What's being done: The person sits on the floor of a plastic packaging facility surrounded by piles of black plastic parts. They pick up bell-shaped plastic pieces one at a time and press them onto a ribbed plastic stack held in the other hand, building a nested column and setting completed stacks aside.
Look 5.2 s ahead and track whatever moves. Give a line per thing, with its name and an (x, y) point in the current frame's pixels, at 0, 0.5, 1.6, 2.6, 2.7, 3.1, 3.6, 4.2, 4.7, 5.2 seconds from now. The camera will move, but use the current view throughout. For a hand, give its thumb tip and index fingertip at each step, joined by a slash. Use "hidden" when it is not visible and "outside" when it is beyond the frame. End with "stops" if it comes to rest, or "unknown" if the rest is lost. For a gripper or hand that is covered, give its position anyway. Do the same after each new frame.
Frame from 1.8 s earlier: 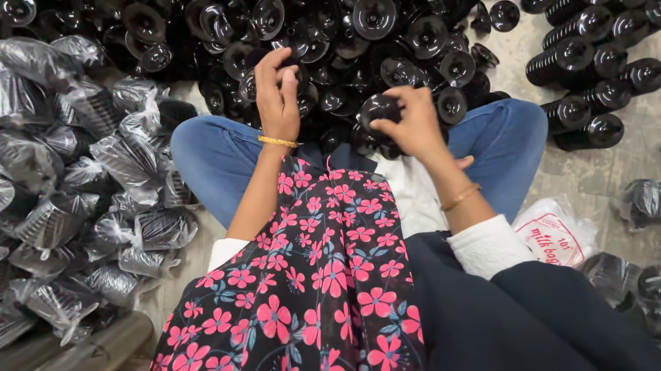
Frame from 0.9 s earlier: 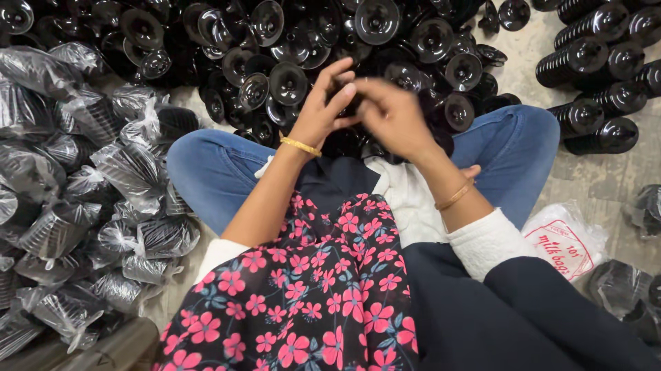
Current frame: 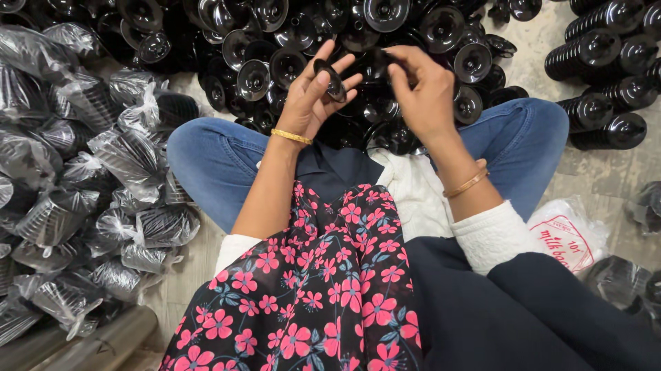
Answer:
ribbed black plastic stack: (329, 80) (350, 75) hidden (350, 73) (351, 77) (357, 77) (357, 70) (356, 57) (358, 55) (350, 51)
black bell-shaped plastic piece: hidden hidden (422, 43) (418, 72) (407, 75) hidden hidden hidden hidden hidden
left hand: (324, 73)/(331, 42) (346, 73)/(356, 49) outside (367, 82)/(353, 38) (370, 85)/(360, 44) (364, 79)/(359, 42) (365, 71)/(354, 33) (365, 63)/(357, 26) (369, 59)/(359, 27) (364, 56)/(356, 26)
right hand: (393, 64)/(390, 48) (362, 87)/(357, 63) (432, 55)/(436, 30) (411, 67)/(417, 53) (407, 65)/(414, 52) (379, 85)/(375, 70) (415, 8)/outside (390, 49)/(378, 33) (388, 39)/(386, 24) (420, 35)/(413, 13)

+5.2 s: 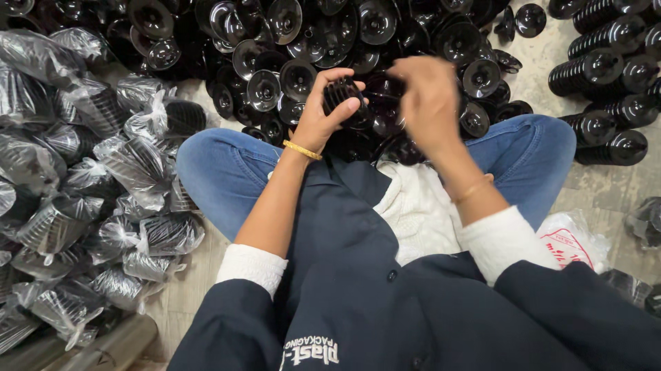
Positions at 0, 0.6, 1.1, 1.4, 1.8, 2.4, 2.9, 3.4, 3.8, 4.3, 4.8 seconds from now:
ribbed black plastic stack: (343, 98) (340, 97) (338, 88) (337, 88) (340, 90) (329, 86) (339, 84) (338, 90) (335, 86) (327, 87) (320, 95)
black bell-shaped plastic piece: hidden hidden hidden hidden hidden hidden hidden hidden (419, 60) (412, 106) (418, 126)
left hand: (356, 104)/(349, 74) (355, 101)/(348, 71) (341, 86)/(340, 62) (345, 89)/(343, 63) (346, 90)/(344, 62) (329, 84)/(327, 56) (337, 86)/(335, 59) (338, 91)/(334, 63) (332, 90)/(329, 63) (327, 91)/(322, 61) (328, 99)/(322, 69)
right hand: (409, 89)/(402, 71) (399, 70)/(401, 59) (380, 71)/(363, 50) (393, 37)/(385, 21) (411, 71)/(418, 63) (369, 86)/(351, 67) unknown

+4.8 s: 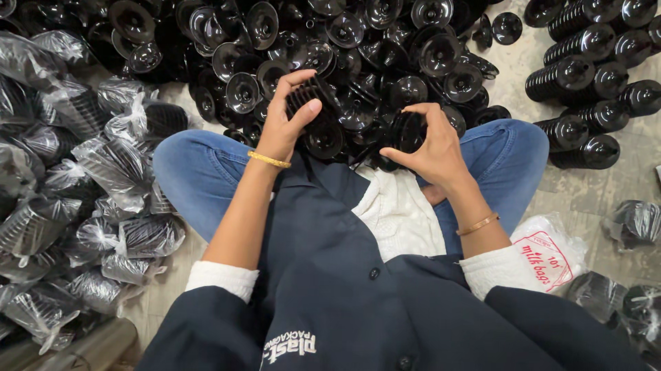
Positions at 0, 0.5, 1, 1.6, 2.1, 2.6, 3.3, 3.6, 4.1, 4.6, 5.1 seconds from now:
ribbed black plastic stack: (311, 101) (333, 125) (345, 146) (364, 157) (363, 162) (371, 164) (377, 162) (341, 161) (301, 156) (299, 151) (305, 150)
left hand: (319, 104)/(313, 75) (351, 134)/(343, 98) (363, 161)/(357, 120) (337, 136)/(360, 122) (337, 130)/(367, 126) (342, 131)/(372, 130) (356, 137)/(375, 127) (319, 146)/(336, 129) (279, 141)/(293, 123) (274, 136)/(291, 118) (281, 133)/(297, 115)
right hand: (383, 151)/(410, 108) (385, 154)/(417, 109) (409, 139)/(415, 116) (401, 168)/(394, 126) (402, 173)/(394, 132) (397, 173)/(397, 133) (385, 181)/(401, 131) (413, 137)/(408, 118) (379, 117)/(376, 108) (392, 87)/(390, 76) (376, 128)/(386, 93)

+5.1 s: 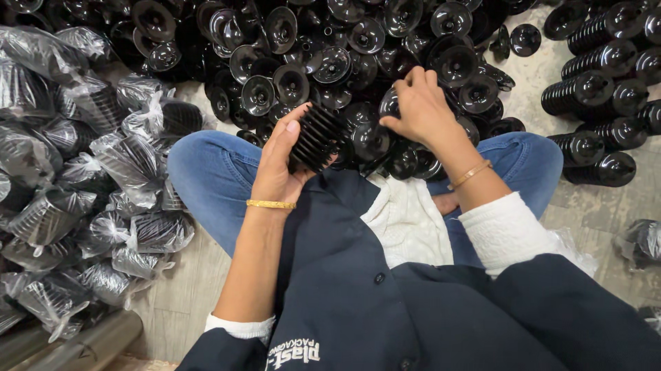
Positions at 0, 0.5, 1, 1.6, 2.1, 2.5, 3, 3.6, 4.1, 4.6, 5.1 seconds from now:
ribbed black plastic stack: (316, 139) (347, 149) (370, 150) (560, 205) (640, 168) stops
black bell-shaped plastic piece: hidden hidden hidden hidden hidden hidden (470, 144) (466, 153) (438, 133) hidden hidden
left hand: (291, 123)/(308, 106) (326, 130)/(344, 116) (357, 140)/(363, 113) (363, 123)/(351, 90) (351, 129)/(345, 103) (354, 129)/(354, 99) (406, 151)/(428, 127) (402, 159)/(412, 120) (336, 104)/(329, 71) (385, 122)/(375, 111) (383, 114)/(383, 101)
right hand: (386, 124)/(399, 89) (405, 123)/(397, 82) (397, 142)/(389, 112) (537, 197)/(575, 194) (577, 96)/(626, 99) (470, 142)/(483, 136) (477, 133)/(473, 124) (468, 176)/(478, 134) (436, 146)/(446, 101) (395, 87)/(400, 76) (418, 139)/(433, 121)

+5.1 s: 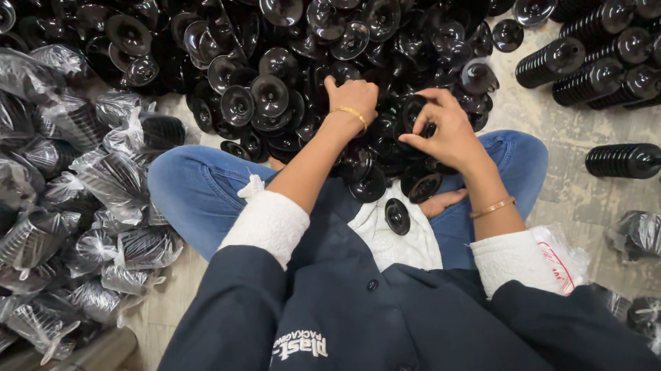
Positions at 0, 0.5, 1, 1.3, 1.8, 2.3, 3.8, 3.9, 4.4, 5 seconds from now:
ribbed black plastic stack: hidden hidden (283, 95) (287, 91) (297, 113) (299, 107) (329, 100) (331, 100) (322, 104) (323, 102)
left hand: (370, 113)/(368, 100) (345, 79)/(328, 73) (285, 91)/(269, 75) (272, 86)/(263, 77) (298, 89)/(289, 88) (281, 84)/(303, 80) (325, 92)/(333, 67) (323, 92)/(334, 67) (313, 90)/(327, 72) (322, 95)/(329, 71)
right hand: (404, 138)/(419, 120) (397, 138)/(422, 88) (359, 171)/(359, 123) (380, 151)/(391, 101) (379, 147)/(390, 91) (387, 127)/(394, 86) (383, 92)/(386, 64) (352, 100)/(345, 84) (343, 125)/(329, 104) (381, 87)/(387, 82)

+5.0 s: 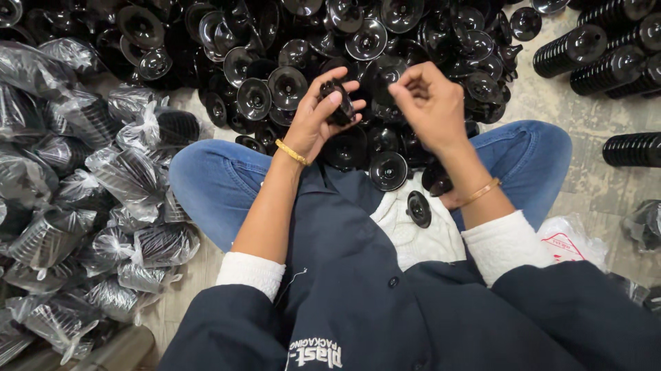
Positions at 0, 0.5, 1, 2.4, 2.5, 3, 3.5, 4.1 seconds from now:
left hand: (336, 95)/(342, 70) (341, 100)/(335, 68) (353, 110)/(341, 74) (353, 117)/(342, 75) (350, 115)/(343, 78) (355, 114)/(344, 77) (346, 110)/(338, 75) (341, 101)/(341, 71)
right hand: (395, 86)/(401, 81) (358, 119)/(354, 101) (385, 57)/(382, 42) (368, 118)/(363, 106) (368, 121)/(361, 106) (394, 80)/(396, 68) (378, 121)/(365, 95) (396, 82)/(390, 62)

